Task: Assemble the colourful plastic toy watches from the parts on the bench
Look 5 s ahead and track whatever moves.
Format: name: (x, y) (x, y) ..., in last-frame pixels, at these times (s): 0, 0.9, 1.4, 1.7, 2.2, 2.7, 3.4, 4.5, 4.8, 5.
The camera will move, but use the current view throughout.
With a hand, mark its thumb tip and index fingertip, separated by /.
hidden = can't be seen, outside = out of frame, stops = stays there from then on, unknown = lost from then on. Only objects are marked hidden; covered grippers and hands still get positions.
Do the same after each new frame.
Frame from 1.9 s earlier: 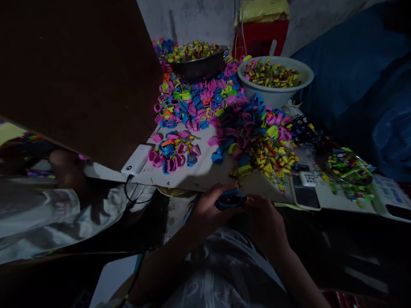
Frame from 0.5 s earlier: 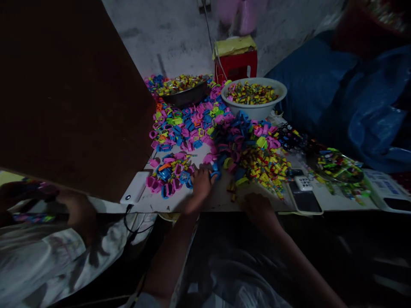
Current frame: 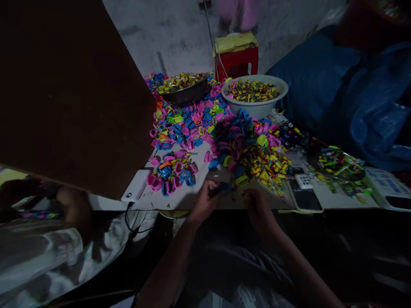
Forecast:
blue plastic watch case: (222, 187) (230, 213) (230, 213) (208, 191) hidden hidden hidden hidden hidden hidden
blue plastic watch case: (214, 164) (214, 164) (214, 164) (214, 164) (214, 164) (217, 179) (228, 210) (233, 221) (231, 223) (208, 199)
small yellow watch insert: (247, 196) (250, 211) hidden hidden hidden hidden hidden hidden hidden hidden
small yellow watch insert: hidden hidden hidden hidden hidden (254, 197) (250, 214) hidden hidden hidden
left hand: (223, 191)/(219, 188) (247, 224)/(235, 199) (242, 219)/(237, 200) (214, 193)/(210, 182) (197, 168)/(192, 161) (220, 184)/(220, 182) (238, 218)/(230, 199) (243, 229)/(238, 211) (242, 228)/(241, 219) (216, 199)/(212, 189)
right hand: (246, 201)/(244, 195) (252, 220)/(251, 216) (245, 222)/(243, 225) (253, 201)/(255, 190) (262, 190)/(266, 186) (255, 201)/(251, 196) (250, 221)/(244, 213) (246, 228)/(244, 223) (238, 231)/(240, 233) (251, 210)/(253, 195)

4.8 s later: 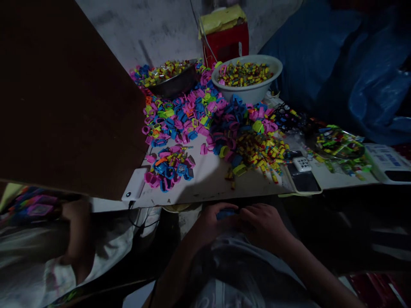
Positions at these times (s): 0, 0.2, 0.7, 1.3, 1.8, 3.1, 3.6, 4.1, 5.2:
blue plastic watch case: (227, 213) (203, 191) hidden hidden hidden hidden hidden hidden hidden
lime green plastic watch case: (240, 169) (240, 169) (240, 169) (236, 171) (229, 184) (229, 207) (227, 208) (208, 187) (168, 161)
left hand: (240, 216)/(239, 207) (212, 190)/(208, 181) (215, 174)/(215, 167) (239, 177)/(237, 174) (234, 193)/(225, 180) (241, 214)/(236, 194) (240, 218)/(235, 197) (218, 189)/(212, 180) unknown
right hand: (236, 219)/(239, 220) (249, 197)/(250, 183) (271, 190)/(260, 179) (272, 186)/(263, 180) (244, 208)/(240, 204) (248, 208)/(246, 205) (245, 215)/(242, 212) (249, 199)/(250, 185) (253, 191)/(252, 189)

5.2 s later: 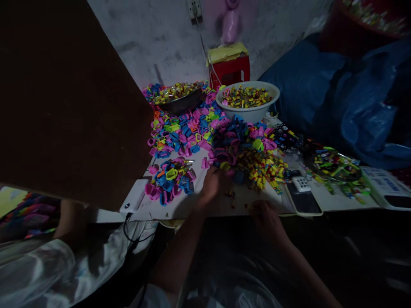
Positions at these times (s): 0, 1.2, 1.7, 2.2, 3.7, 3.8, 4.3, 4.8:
pink plastic watch case: hidden (231, 219) (232, 221) (186, 182) hidden hidden hidden hidden
blue plastic watch case: hidden (215, 169) (215, 169) (215, 169) (235, 220) (236, 220) (237, 221) (221, 209)
right hand: (253, 210)/(252, 207) (251, 224)/(248, 221) (245, 228)/(244, 229) (259, 204)/(258, 195) (254, 225)/(255, 221) (253, 226)/(255, 224) (254, 227)/(253, 231) (239, 214)/(241, 210)

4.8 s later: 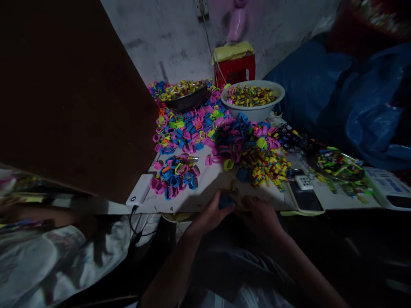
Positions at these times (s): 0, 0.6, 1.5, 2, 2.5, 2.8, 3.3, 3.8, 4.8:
pink plastic watch case: (209, 160) (206, 159) (232, 210) (231, 212) (230, 221) (227, 219) (187, 173) hidden hidden
lime green plastic watch case: (228, 164) (228, 164) (228, 164) (228, 164) (228, 164) (228, 164) (228, 164) (228, 164) (230, 194)
left hand: (232, 204)/(228, 192) (199, 160)/(197, 156) (240, 219)/(234, 203) (242, 221)/(237, 203) (243, 226)/(244, 211) (237, 225)/(237, 209) (194, 174)/(190, 164) (218, 164)/(213, 157) (233, 199)/(226, 188)
right hand: (242, 208)/(244, 204) (262, 197)/(262, 194) (247, 215)/(242, 209) (247, 218)/(247, 216) (247, 223)/(245, 226) (240, 227)/(242, 230) (263, 197)/(265, 185) (262, 195)/(262, 188) (261, 198)/(260, 201)

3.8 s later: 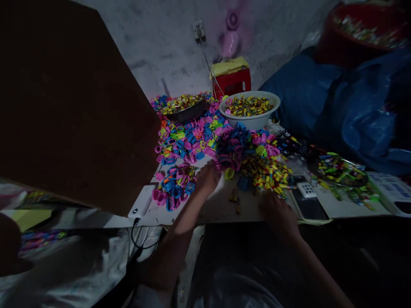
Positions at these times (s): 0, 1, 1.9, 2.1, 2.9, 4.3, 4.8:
lime green plastic watch case: (229, 173) (231, 205) (235, 222) (235, 222) (232, 220) (171, 171) hidden
left hand: (219, 174)/(215, 166) (235, 210)/(228, 199) (246, 230)/(241, 209) (246, 231)/(241, 210) (245, 232)/(239, 211) (175, 170)/(167, 162) (219, 160)/(216, 154)
right hand: (265, 205)/(265, 197) (264, 208)/(264, 210) (256, 225)/(252, 220) (253, 225)/(250, 223) (253, 227)/(248, 223) (258, 191)/(259, 178) (256, 199)/(252, 195)

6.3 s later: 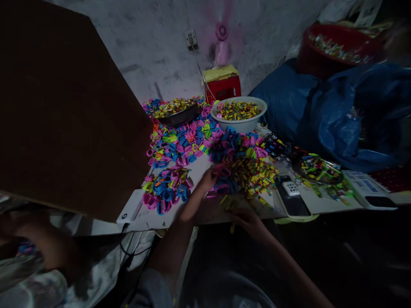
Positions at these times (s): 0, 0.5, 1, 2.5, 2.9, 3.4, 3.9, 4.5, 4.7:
pink plastic watch case: (216, 170) (206, 181) (223, 219) (226, 227) (223, 223) (222, 224) (218, 227) hidden hidden
left hand: (219, 175)/(220, 171) (211, 184)/(207, 180) (233, 230)/(228, 209) (241, 239)/(234, 214) (238, 234)/(230, 211) (236, 236)/(230, 214) (226, 224)/(226, 219) (177, 185)/(167, 175) (217, 206)/(216, 193)
right hand: (231, 217)/(231, 220) (241, 202)/(244, 210) (238, 230)/(234, 229) (246, 233)/(245, 232) (248, 234)/(242, 232) (241, 235)/(234, 230) (233, 233)/(234, 231) (257, 212)/(256, 210) (262, 208)/(262, 205)

